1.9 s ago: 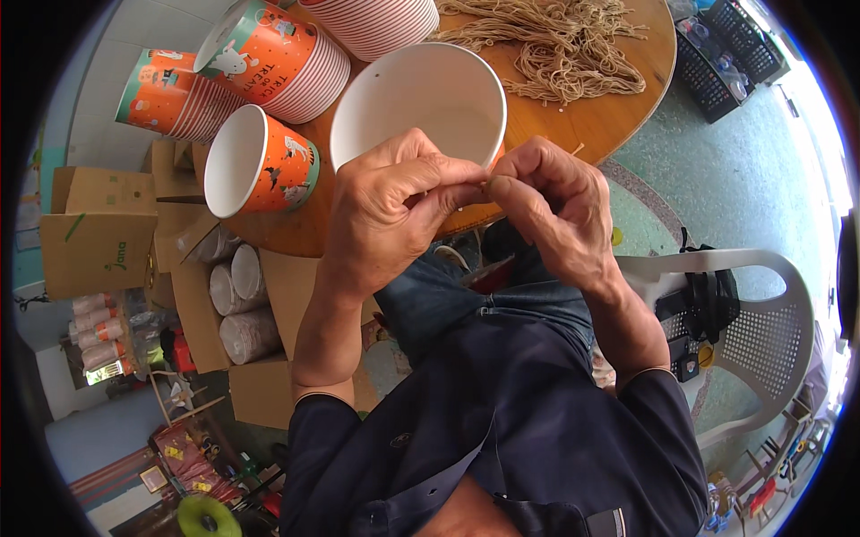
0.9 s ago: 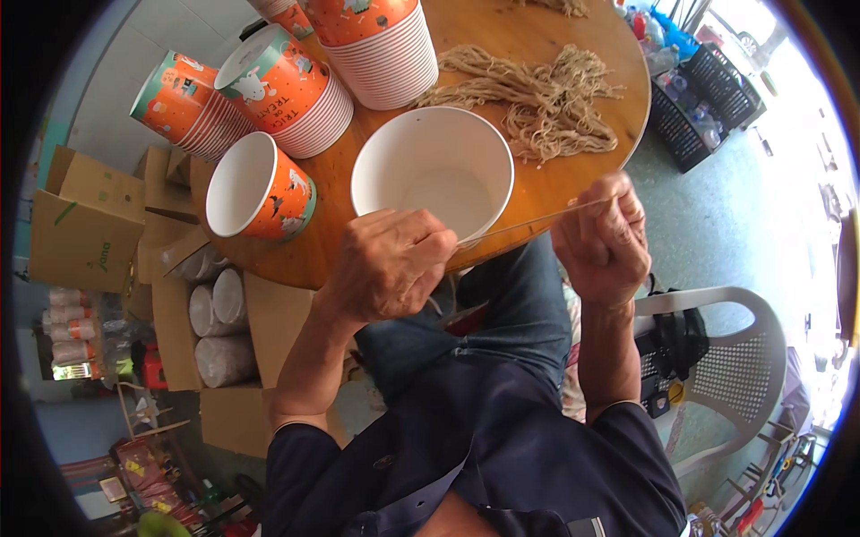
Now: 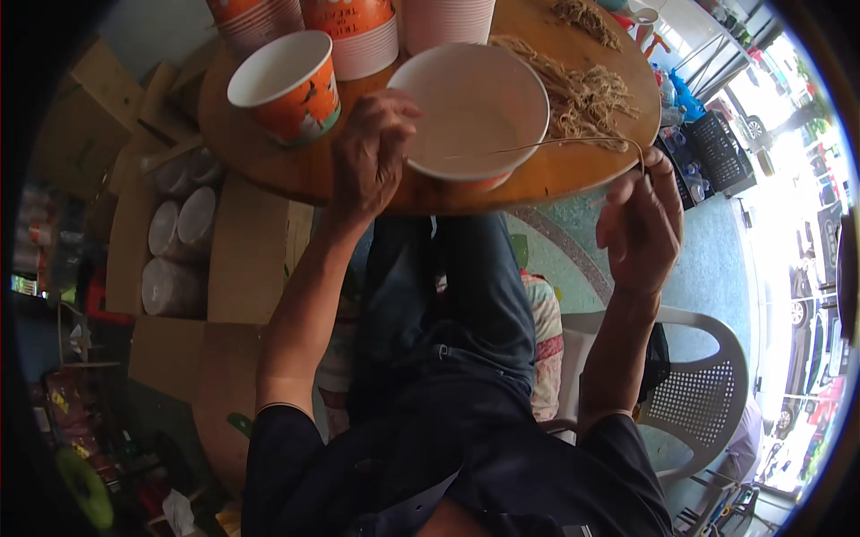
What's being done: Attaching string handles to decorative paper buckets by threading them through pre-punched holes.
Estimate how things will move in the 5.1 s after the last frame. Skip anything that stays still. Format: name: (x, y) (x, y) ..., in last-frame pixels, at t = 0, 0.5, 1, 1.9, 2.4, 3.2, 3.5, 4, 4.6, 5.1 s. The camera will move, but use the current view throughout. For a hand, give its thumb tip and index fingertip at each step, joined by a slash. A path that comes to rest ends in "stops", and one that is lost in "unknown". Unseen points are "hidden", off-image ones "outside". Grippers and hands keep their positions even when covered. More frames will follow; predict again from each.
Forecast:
orange Halloween paper bucket: (470, 115) (466, 111) (456, 130) (483, 113) stops
piece of tan twine: (527, 145) (528, 129) (546, 103) (545, 133) (488, 151) (504, 126) (498, 122) (497, 121) (586, 105) (552, 92)
left hand: (412, 115)/(405, 127) (384, 71)/(411, 76) (396, 47)/(378, 90) (548, 140)/(540, 120) (563, 229)/(561, 226) (563, 208)/(562, 212) (549, 222)/(542, 226) (533, 221)/(524, 212) (454, 140)/(457, 129) (487, 146)/(489, 132)
right hand: (652, 177)/(638, 142) (705, 201)/(703, 151) (712, 196)/(710, 141) (659, 196)/(646, 141) (600, 174)/(577, 138) (602, 180)/(582, 156) (589, 201)/(588, 165) (547, 239)/(549, 220) (699, 171)/(691, 155) (566, 176)/(560, 171)

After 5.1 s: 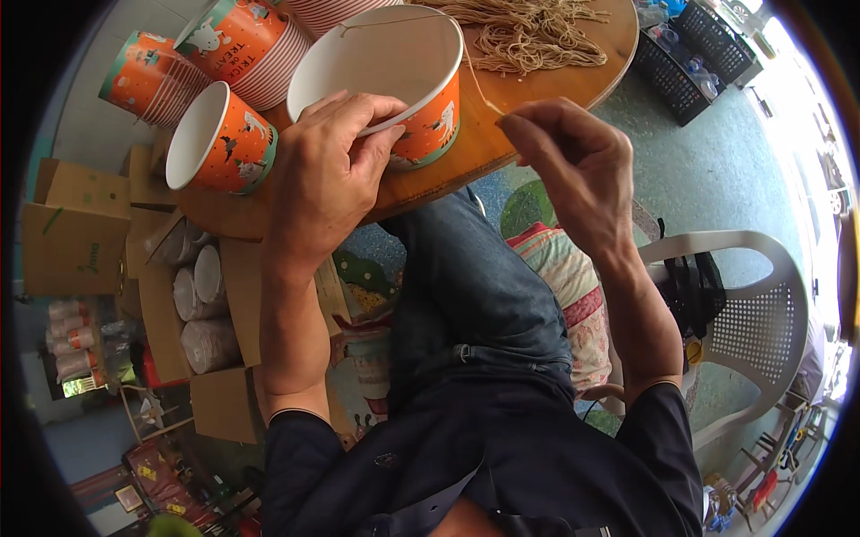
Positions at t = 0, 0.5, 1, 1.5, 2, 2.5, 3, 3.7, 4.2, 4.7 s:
orange Halloween paper bucket: (384, 86) (383, 85) (379, 82) (380, 82) (374, 89) (369, 96) (367, 105) (377, 90) (370, 93) (377, 105)
piece of tan twine: (454, 27) (458, 35) (451, 31) (449, 30) (421, 26) (397, 27) (393, 85) (438, 54) (438, 58) (460, 79)
left hand: (402, 127)/(397, 110) (422, 128)/(416, 107) (421, 130)/(415, 100) (422, 133)/(418, 101) (410, 123)/(421, 104) (418, 115)/(414, 118) (376, 49)/(399, 73) (461, 109)/(458, 116) (457, 98)/(453, 109) (448, 99)/(455, 100)
right hand: (515, 124)/(510, 120) (468, 143)/(471, 143) (457, 138)/(466, 145) (448, 136)/(457, 145) (444, 133)/(448, 138) (448, 137)/(453, 130) (439, 126)/(431, 90) (521, 92)/(494, 94) (457, 150)/(470, 110) (473, 132)/(474, 123)

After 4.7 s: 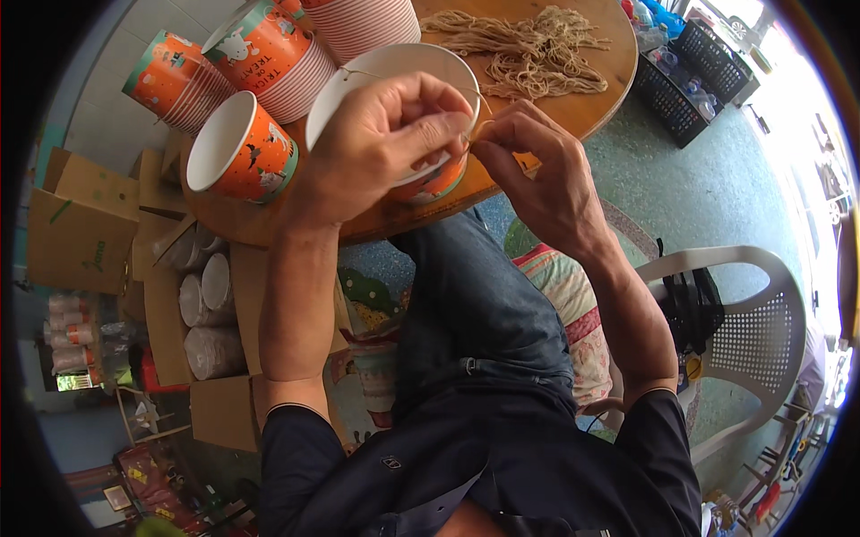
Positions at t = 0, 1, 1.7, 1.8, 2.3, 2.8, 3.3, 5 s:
orange Halloween paper bucket: (396, 121) (432, 160) (428, 171) (426, 181) (423, 192) (399, 146) (402, 140) (414, 144)
piece of tan twine: (473, 99) hidden hidden hidden hidden (442, 135) (449, 116) (443, 128)
left hand: (463, 117)/(468, 118) (443, 134)/(447, 103) (457, 129)/(463, 126) (466, 131)/(465, 131) (454, 144)/(449, 138) (443, 135)/(442, 139) (441, 125)/(436, 128) (442, 114)/(439, 128)
right hand: (483, 148)/(484, 140) (478, 154)/(469, 141) (484, 141)/(478, 133) (482, 137)/(473, 108) (467, 123)/(477, 114) (465, 146)/(466, 128) (455, 148)/(454, 129) (446, 153)/(454, 126)

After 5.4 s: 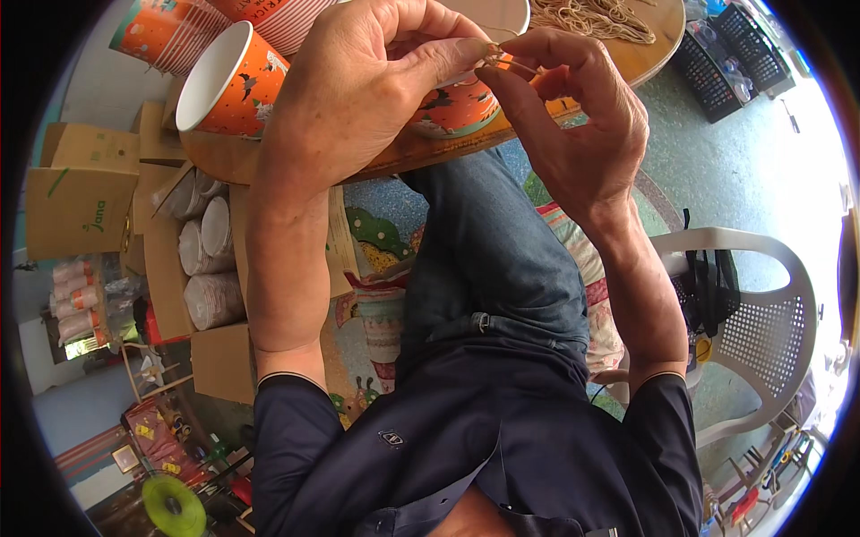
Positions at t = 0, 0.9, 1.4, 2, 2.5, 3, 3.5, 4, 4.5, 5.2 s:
orange Halloween paper bucket: (447, 67) (447, 61) (449, 61) (447, 48) (418, 47) (119, 31) (154, 11) (156, 28) (154, 9) (154, 9)
orange Halloween paper bucket: (228, 82) (228, 82) (228, 82) (228, 82) (228, 82) (228, 82) (228, 82) (228, 82) (238, 77) (324, 19)
piece of tan twine: (497, 54) (497, 49) (492, 50) (490, 18) (444, 59) hidden hidden hidden hidden hidden
left hand: (488, 29)/(479, 51) (467, 35)/(458, 30) (421, 77)/(456, 44) (501, 75)/(502, 62) (406, 64)/(414, 46) unknown
right hand: (490, 78)/(511, 46) (532, 56)/(524, 59) (526, 67)/(528, 53) (525, 60)/(532, 49) (594, 39)/(600, 37) (398, 145)/(387, 131) (412, 247)/(407, 242) (409, 268)/(412, 266) (399, 249)/(391, 241) (590, 26)/(604, 22)

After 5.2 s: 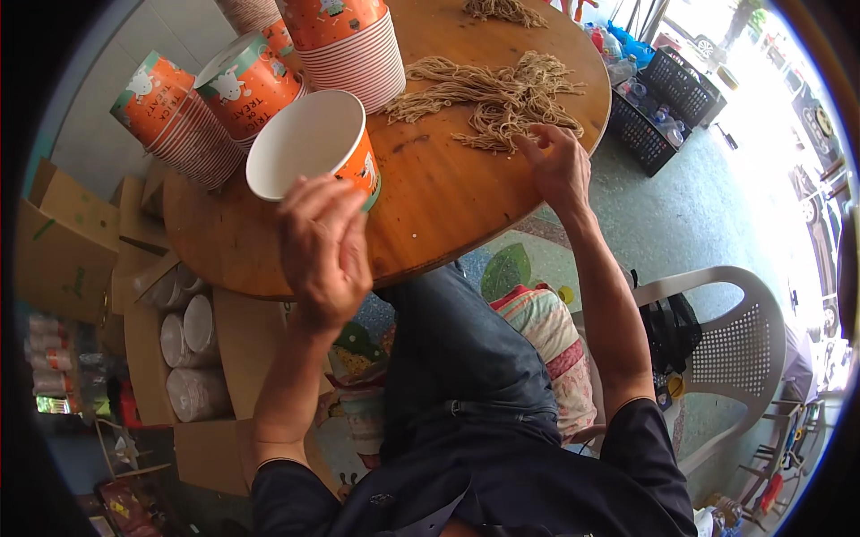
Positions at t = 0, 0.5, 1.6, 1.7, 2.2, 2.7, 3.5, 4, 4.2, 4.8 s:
bundle of tan twine: (500, 99) (500, 99) (578, 59) (623, 67) outside (532, 94) (526, 88) (526, 91) (526, 89) (534, 72)
piece of tan twine: hidden hidden hidden hidden hidden hidden (529, 158) (520, 162) (519, 163) (527, 318)
left hand: (360, 209)/(362, 189) (483, 184)/(481, 151) (522, 96)/(486, 44) (528, 106)/(494, 57) (501, 154)/(477, 114) (492, 163)/(469, 124) (511, 122)/(482, 89) (518, 110)/(499, 84) (511, 107)/(498, 84) (518, 63)/(497, 47)
right hand: (526, 135)/(538, 127) (560, 110)/(562, 106) (588, 16)/(586, 21) (620, 21)/(615, 26) outside (526, 122)/(521, 113) (548, 159)/(549, 150) (530, 167)/(539, 161) (532, 171)/(535, 165) (453, 397)/(443, 392)

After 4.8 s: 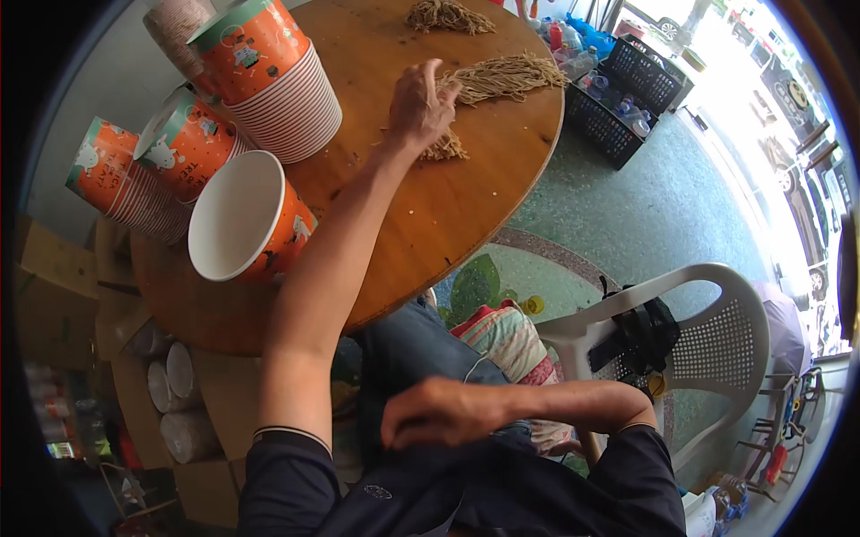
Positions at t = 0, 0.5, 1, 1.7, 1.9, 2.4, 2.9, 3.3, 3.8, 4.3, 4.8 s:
orange Halloween paper bucket: (250, 217) (250, 217) (250, 217) (250, 217) (256, 221) (313, 306) (367, 409) (358, 398) (369, 379) (374, 385) (373, 386)
bundle of tan twine: (477, 89) (457, 108) (457, 108) (457, 108) (457, 108) (457, 108) (457, 108) hidden hidden hidden hidden
piece of tan twine: (477, 365) (434, 311) (399, 303) (414, 330) (414, 332) (413, 347) (402, 465) (397, 460) (405, 419) (406, 421) hidden
left hand: (457, 82)/(436, 65) (431, 303)/(444, 318) (405, 310)/(418, 318) (406, 335)/(402, 324) (284, 286)/(256, 263) (292, 393)/(278, 381) (351, 456)/(349, 448) (366, 455)/(357, 449) (399, 429)/(386, 402) (404, 434)/(396, 407) (392, 421)/(399, 412)
right hand: (408, 448)/(400, 442) (452, 300)/(448, 293) (414, 315)/(408, 305) (426, 302)/(417, 310) (423, 306)/(414, 314) (418, 349)/(408, 350) (407, 470)/(408, 467) (406, 466)/(406, 467) (416, 422)/(418, 432) stops

